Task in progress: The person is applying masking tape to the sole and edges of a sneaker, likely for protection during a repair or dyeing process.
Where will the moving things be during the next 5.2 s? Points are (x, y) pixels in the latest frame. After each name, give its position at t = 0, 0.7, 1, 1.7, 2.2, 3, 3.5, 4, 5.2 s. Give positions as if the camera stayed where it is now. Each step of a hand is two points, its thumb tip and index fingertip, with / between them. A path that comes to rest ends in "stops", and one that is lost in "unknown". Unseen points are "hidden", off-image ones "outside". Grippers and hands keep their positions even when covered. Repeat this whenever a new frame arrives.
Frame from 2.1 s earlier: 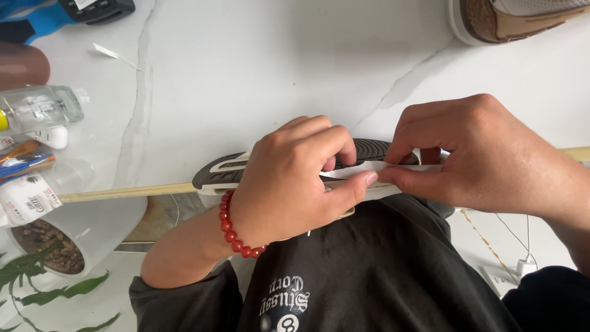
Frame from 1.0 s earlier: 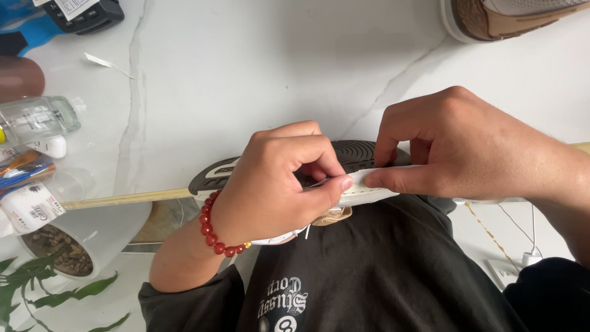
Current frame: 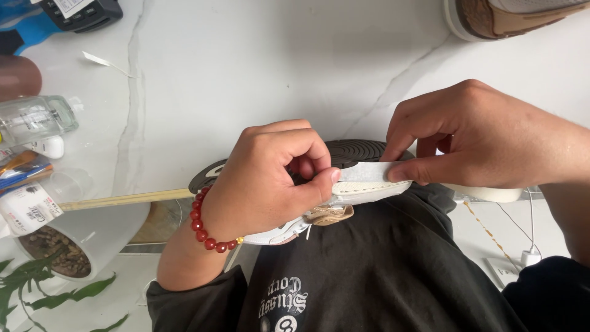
white and tan sneaker: (318, 186) (322, 191) (317, 224) (326, 265) (332, 280) stops
roll of masking tape: (484, 192) (478, 190) (504, 218) (520, 290) (532, 325) (519, 325) stops
left hand: (337, 173)/(321, 174) (345, 214)/(362, 137) (328, 213)/(340, 166) (344, 275)/(360, 230) (370, 259)/(346, 245) (367, 257)/(344, 246) (367, 257)/(343, 249) (354, 246)/(330, 245) (383, 262)/(378, 220)
right hand: (391, 183)/(387, 164) (393, 180)/(387, 164) (395, 193)/(393, 180) (398, 241)/(414, 244) (415, 285)/(435, 284) (414, 290)/(434, 280) (418, 298)/(441, 295) (418, 305)/(404, 261) (411, 287)/(403, 263)

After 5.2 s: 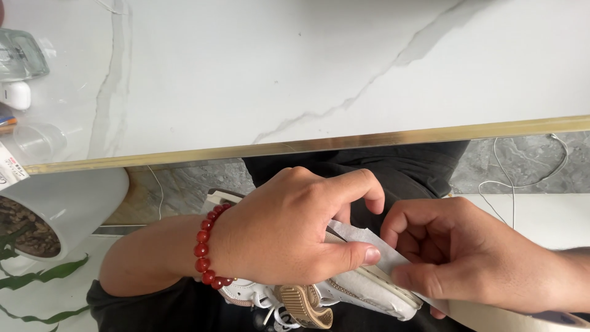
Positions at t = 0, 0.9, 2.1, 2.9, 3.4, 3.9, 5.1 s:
roll of masking tape: (507, 321) (521, 317) (524, 316) (524, 315) (508, 295) (490, 304) (485, 288)
left hand: (374, 259)/(369, 214) (367, 260)/(351, 241) (360, 245)/(340, 240) (354, 246)/(330, 245) (357, 249)/(357, 214) (346, 249)/(357, 221) (341, 241)/(350, 210)
right hand: (397, 281)/(389, 256) (394, 285)/(399, 279) (397, 278)/(394, 264) (398, 282)/(395, 270) (377, 264)/(375, 249) (387, 288)/(362, 260) (372, 262)/(364, 245)

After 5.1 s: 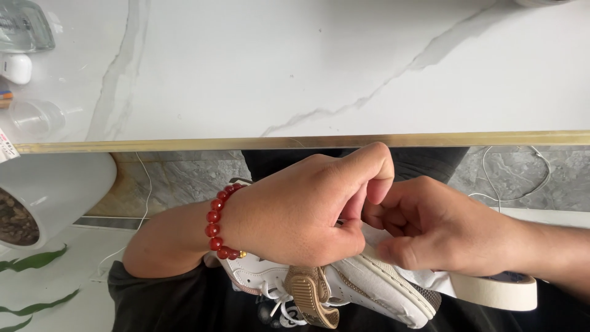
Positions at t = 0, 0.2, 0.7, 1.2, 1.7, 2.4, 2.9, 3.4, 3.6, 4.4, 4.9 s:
white and tan sneaker: (323, 274) (325, 273) (327, 266) (329, 264) (330, 261) (333, 261) (327, 264) (324, 257) (322, 257) (326, 264) (327, 254)
roll of masking tape: (493, 288) (492, 288) (492, 298) (526, 313) (529, 311) (527, 313) (525, 313) (520, 310) (523, 305) (529, 303) (520, 311)
left hand: (354, 234)/(369, 201) (353, 232)/(369, 197) (359, 227)/(382, 195) (363, 227)/(380, 195) (375, 250)/(358, 222) (379, 244)/(383, 195) (353, 246)/(352, 233) (366, 215)/(371, 214) (365, 232)/(359, 227) (361, 235)/(344, 233) (355, 251)/(345, 227)
right hand: (380, 258)/(371, 241) (375, 247)/(367, 248) (380, 255)/(379, 240) (414, 278)/(395, 237) (405, 268)/(413, 238) (404, 270)/(413, 240) (397, 277)/(408, 246) (403, 269)/(410, 240) (401, 262)/(413, 241) (375, 251)/(394, 248) (388, 274)/(394, 250)

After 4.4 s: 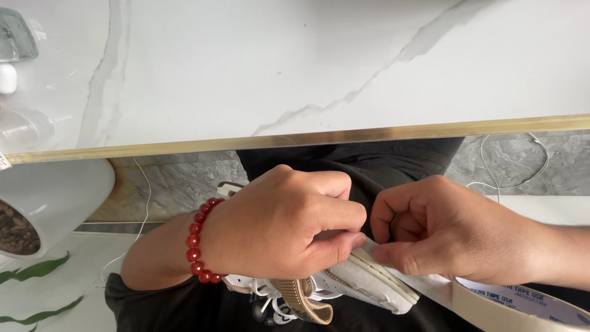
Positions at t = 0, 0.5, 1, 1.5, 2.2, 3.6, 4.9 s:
white and tan sneaker: (321, 271) (322, 261) (322, 259) (324, 255) (316, 160) (333, 117) (351, 125)
roll of masking tape: (521, 306) (513, 313) (516, 319) (558, 278) outside outside outside
left hand: (354, 242)/(337, 241) (349, 258)/(338, 235) (341, 289)/(363, 231) (353, 281)/(352, 208) (350, 170)/(348, 86) (356, 124)/(442, 60) (353, 139)/(429, 88)
right hand: (369, 257)/(389, 253) (383, 279)/(389, 254) (399, 276)/(402, 241) (422, 231)/(416, 198) (430, 108)/(392, 82) (472, 82)/(438, 38) (491, 107)/(460, 87)

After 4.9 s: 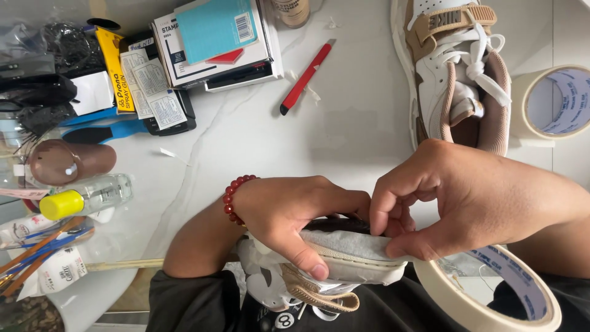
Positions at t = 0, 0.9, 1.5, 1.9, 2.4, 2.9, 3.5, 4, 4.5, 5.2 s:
white and tan sneaker: (321, 266) (300, 281) (311, 280) (315, 281) (323, 279) (333, 276) (325, 263) (356, 285) (335, 280) (314, 277)
roll of masking tape: (487, 290) (441, 261) (438, 268) (442, 269) (438, 264) (439, 286) (474, 324) outside (462, 293) (480, 298)
left hand: (320, 278)/(372, 233) (285, 296)/(350, 236) (325, 278)/(357, 243) (324, 285)/(358, 250) (312, 274)/(363, 263) (330, 306)/(366, 265) (348, 288)/(359, 249) (379, 311)/(385, 273) (349, 298)/(355, 256) (342, 300)/(330, 252)
right hand: (395, 261)/(381, 244) (465, 223)/(367, 228) (389, 290)/(386, 261) (375, 284)/(400, 267) (406, 294)/(409, 273) (403, 284)/(406, 279) (394, 283)/(406, 273) (425, 317)/(447, 300) (429, 308)/(401, 233) outside/(435, 267)

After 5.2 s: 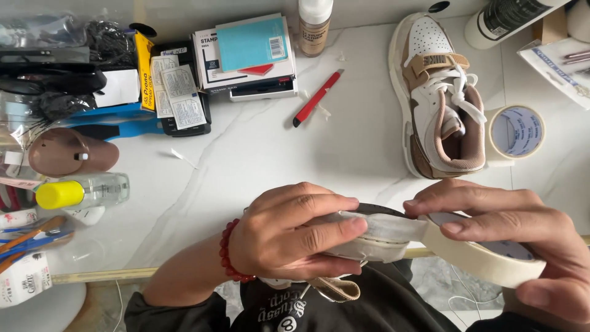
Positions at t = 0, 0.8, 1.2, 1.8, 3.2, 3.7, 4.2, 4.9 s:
white and tan sneaker: (339, 247) (318, 256) (310, 255) (308, 255) (329, 241) (321, 249) (316, 249) (304, 248)
roll of masking tape: (482, 249) (469, 256) (463, 267) (455, 270) (430, 221) (414, 224) (398, 222) (381, 226)
left hand: (361, 271)/(358, 219) (329, 292)/(333, 254) (326, 285)/(331, 255) (322, 275)/(335, 244) (342, 263)/(346, 242) (332, 262)/(331, 237) (349, 266)/(328, 213) (331, 266)/(316, 244)
right hand: (511, 285)/(443, 232) (500, 273)/(398, 253) (476, 285)/(385, 251) (472, 310)/(380, 240) (383, 238)/(394, 223) (372, 241)/(385, 231) (358, 237)/(376, 228) (351, 241)/(359, 232)

